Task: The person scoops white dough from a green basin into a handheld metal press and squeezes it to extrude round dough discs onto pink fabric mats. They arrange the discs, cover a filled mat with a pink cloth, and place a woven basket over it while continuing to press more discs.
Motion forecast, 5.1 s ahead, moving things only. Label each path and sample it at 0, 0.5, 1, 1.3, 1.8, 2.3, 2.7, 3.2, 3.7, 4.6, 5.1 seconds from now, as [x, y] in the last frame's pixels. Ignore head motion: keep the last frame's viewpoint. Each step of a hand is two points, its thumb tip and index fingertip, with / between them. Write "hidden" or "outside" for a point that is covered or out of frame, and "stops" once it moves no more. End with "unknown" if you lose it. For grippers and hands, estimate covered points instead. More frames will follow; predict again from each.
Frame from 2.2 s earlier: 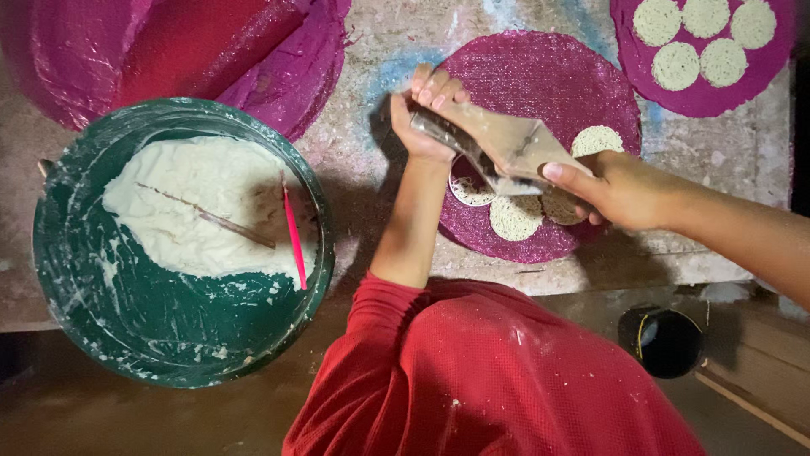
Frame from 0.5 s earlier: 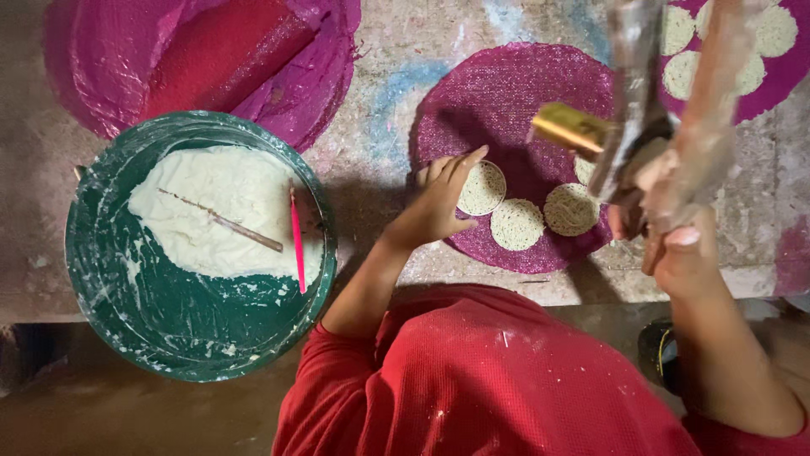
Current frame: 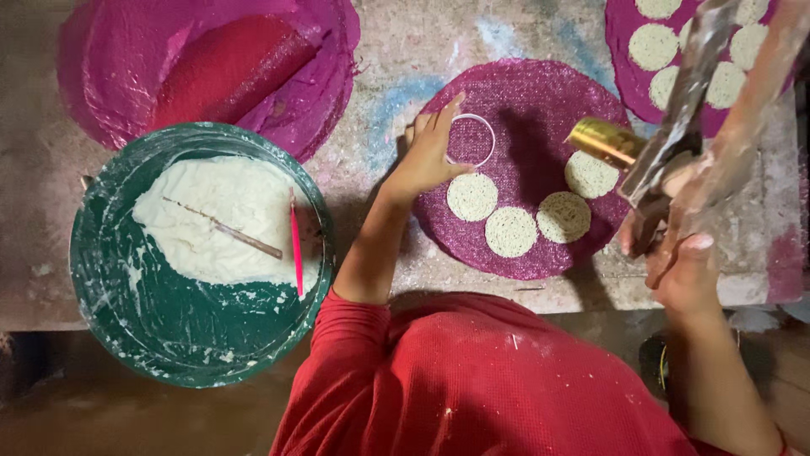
handheld dough press with brass nozzle: [677, 158] [511, 142] [472, 129] [493, 112] [487, 129] [417, 282] [337, 417] [161, 336] [140, 253] [77, 254] [151, 263]
thin white ring mold: [470, 141] [461, 139] [452, 138] stops
flat wooden dough stick: [234, 233] [234, 233] [234, 233] [234, 233] [234, 233] [234, 233] [234, 233] hidden hidden [245, 185] [202, 257]
left hand: [474, 167]/[462, 94] [382, 57]/[452, 33] [346, 69]/[379, 89] [378, 51]/[405, 74] [377, 66]/[407, 77] [472, 326]/[492, 274] [332, 370]/[353, 337] [147, 381]/[161, 347] [187, 282]/[174, 270] [120, 250]/[60, 240] [181, 283]/[151, 251]
right hand: [713, 243]/[649, 204] [570, 151]/[562, 194] [508, 124]/[534, 163] [532, 105]/[554, 134] [531, 121]/[560, 162] [527, 289]/[533, 203] [354, 433]/[369, 380] [193, 202]/[154, 215] [247, 206]/[245, 181] [224, 210]/[197, 195] [191, 276]/[168, 273]

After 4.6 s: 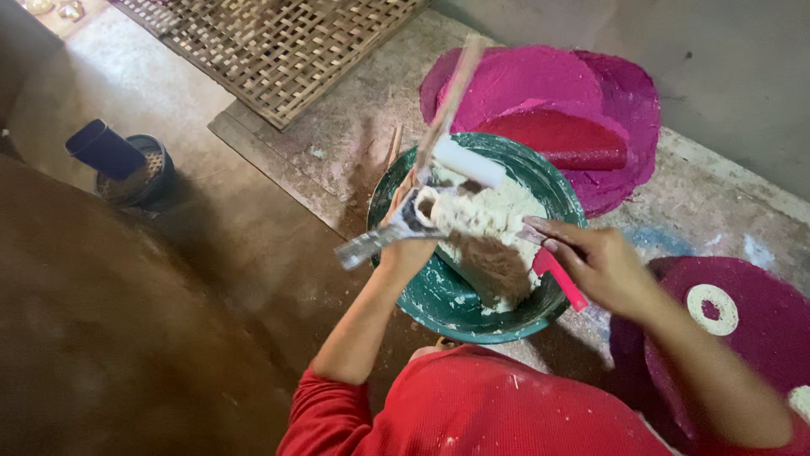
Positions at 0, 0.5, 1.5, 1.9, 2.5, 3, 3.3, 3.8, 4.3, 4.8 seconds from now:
handheld dough press with brass nozzle: [424, 196] [443, 235] [448, 232] [380, 189] [708, 380] outside outside [799, 350] [780, 331] [776, 330]
flat wooden dough stick: [534, 237] [460, 256] [446, 259] [479, 212] [466, 246] stops
left hand: [444, 214]/[430, 183] [449, 264]/[449, 228] [459, 256]/[457, 214] [400, 228]/[402, 209] [676, 379]/[689, 346] outside outside [728, 226]/[753, 255] [723, 223]/[741, 243] [706, 280]/[704, 271]
right hand: [550, 248]/[533, 224] [498, 270]/[483, 255] [482, 266]/[481, 254] [506, 209]/[500, 166] outside outside outside outside outside/[792, 415] outside/[773, 392]

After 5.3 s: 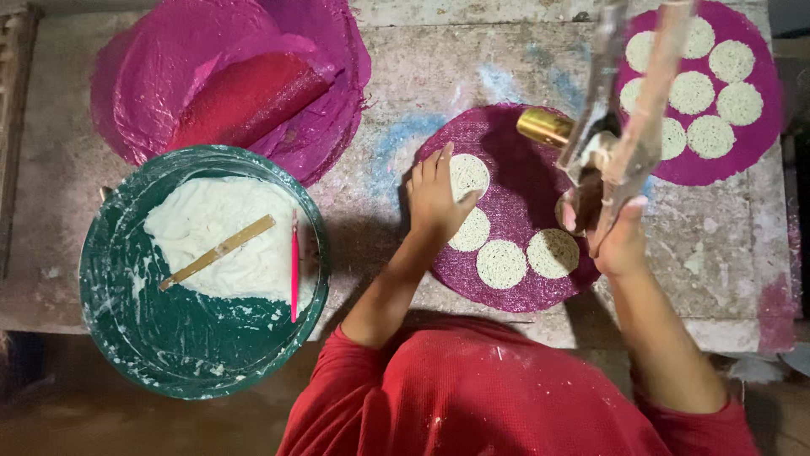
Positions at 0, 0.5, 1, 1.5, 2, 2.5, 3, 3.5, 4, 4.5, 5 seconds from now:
handheld dough press with brass nozzle: [610, 146] [716, 224] [697, 239] [553, 205] [546, 201] [525, 190] [538, 187] [585, 171] [713, 214] [633, 244] outside
thin white ring mold: [466, 177] [504, 189] [521, 218] [520, 220] [520, 220] [520, 220] [520, 220] [520, 220] [516, 213] [523, 172] [530, 132]
left hand: [474, 191]/[446, 142] [515, 215]/[498, 149] [502, 242]/[510, 226] [440, 121]/[471, 142] [440, 127]/[462, 151] [423, 109]/[446, 134] [446, 109]/[468, 127] [510, 197]/[499, 165] [525, 243]/[513, 176] [605, 318]/[661, 202] [391, 425]/[411, 409]
right hand: [642, 205]/[580, 185] [741, 288]/[692, 230] [734, 306]/[665, 272] [602, 206]/[618, 268] [585, 202]/[607, 245] [564, 197]/[575, 227] [583, 189]/[594, 221] [640, 213]/[608, 228] [734, 280]/[666, 269] [652, 312]/[663, 296] outside/[454, 437]

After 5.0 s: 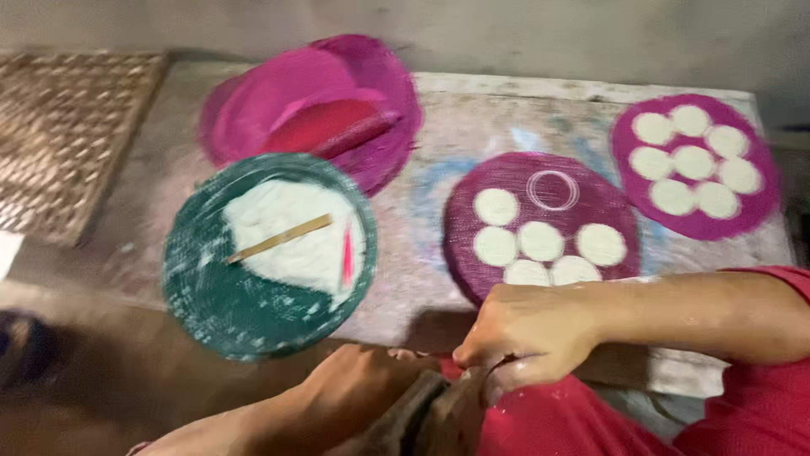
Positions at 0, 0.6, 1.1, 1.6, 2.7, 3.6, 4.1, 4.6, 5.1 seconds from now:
handheld dough press with brass nozzle: [443, 412] [225, 289] [181, 274] [177, 280] [176, 277] [169, 269] [247, 262] [231, 268] [224, 262]
flat wooden dough stick: [280, 238] [280, 238] [280, 238] [280, 238] [261, 242] [339, 274] [246, 258] [223, 278] [210, 272]
pink plastic spatula: [347, 257] [347, 257] [343, 210] [202, 167] [182, 173] stops
left hand: [415, 386]/[434, 376] [208, 340]/[233, 312] [204, 283]/[198, 280] [204, 287]/[182, 278] [203, 283]/[171, 272] [195, 264]/[177, 260] [277, 274]/[265, 246] [255, 272]/[241, 242] [247, 277]/[215, 241]
right hand: [499, 395]/[475, 371] [296, 182]/[277, 191] [368, 203]/[382, 201] [250, 162]/[255, 159] [283, 238]/[278, 224] [359, 258]/[347, 262] [289, 256]/[287, 251] [256, 270]/[249, 262] [247, 258]/[243, 253]

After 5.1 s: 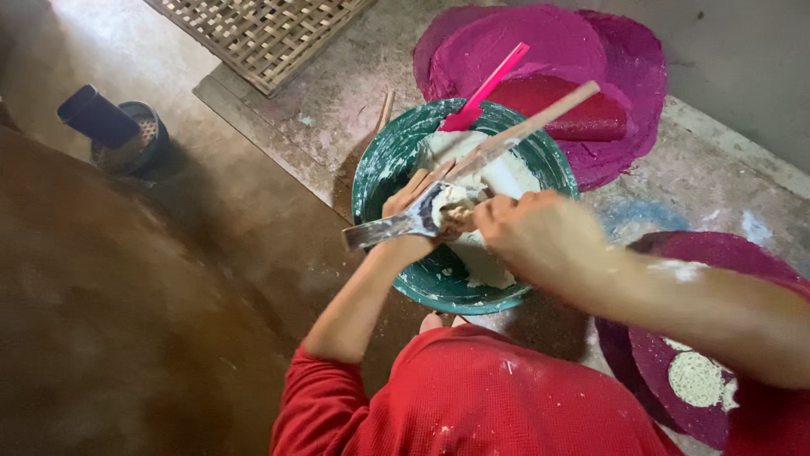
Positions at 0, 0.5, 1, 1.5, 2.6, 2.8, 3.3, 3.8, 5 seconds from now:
handheld dough press with brass nozzle: [445, 200] [416, 161] [414, 165] [557, 236] [702, 391] outside outside outside [734, 393]
flat wooden dough stick: [463, 213] [457, 216] [462, 213] hidden [509, 240] stops
round magenta mesh mat: [711, 336] [711, 336] [711, 336] [711, 336] [711, 336] [668, 352] [655, 349] [672, 372] [723, 395]
left hand: [455, 225]/[454, 176] [424, 182]/[409, 143] [417, 174]/[388, 138] [509, 268]/[529, 250] [683, 397]/[706, 374] [730, 293]/[738, 238] [596, 270]/[603, 252] [593, 355]/[612, 287] [701, 265]/[713, 273]
right hand: [508, 220]/[503, 211] [476, 238]/[466, 210] [480, 232]/[473, 208] [647, 227]/[640, 156] outside/[694, 407] outside outside outside [785, 454]/outside

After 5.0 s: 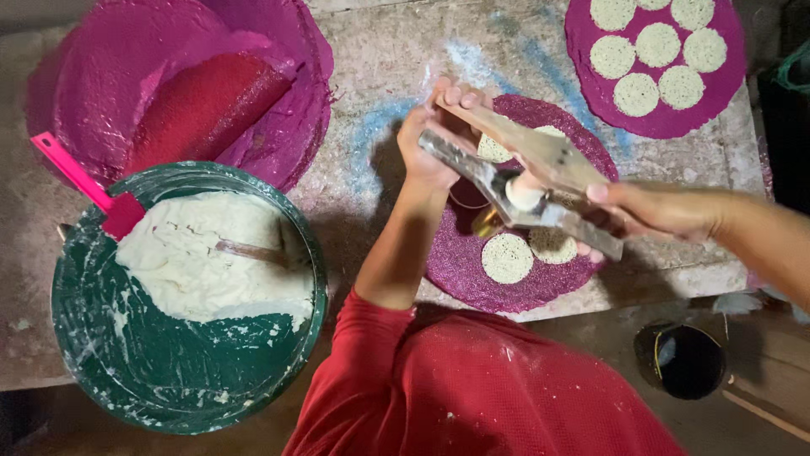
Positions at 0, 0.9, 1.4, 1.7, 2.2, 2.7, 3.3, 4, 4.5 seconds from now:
handheld dough press with brass nozzle: [532, 181] [497, 144] [489, 158] [486, 144] [492, 145] [652, 181] [555, 179] [462, 196] [461, 177]
thin white ring mold: [471, 185] [471, 185] [471, 185] [471, 185] [471, 185] [472, 183] [462, 222] stops
left hand: [424, 104]/[439, 103] [393, 80]/[410, 82] [393, 95]/[406, 94] [383, 74]/[402, 77] [427, 128]/[432, 124] [473, 217]/[448, 145] [457, 206]/[427, 134] [344, 158]/[377, 172] [346, 135]/[377, 151]
right hand: [592, 193]/[572, 231] [535, 156]/[559, 191] [525, 159]/[553, 209] [524, 148]/[544, 189] [533, 185]/[524, 185] [676, 249]/[618, 226] [608, 219]/[580, 245] [499, 189]/[530, 221] [498, 175]/[512, 184]

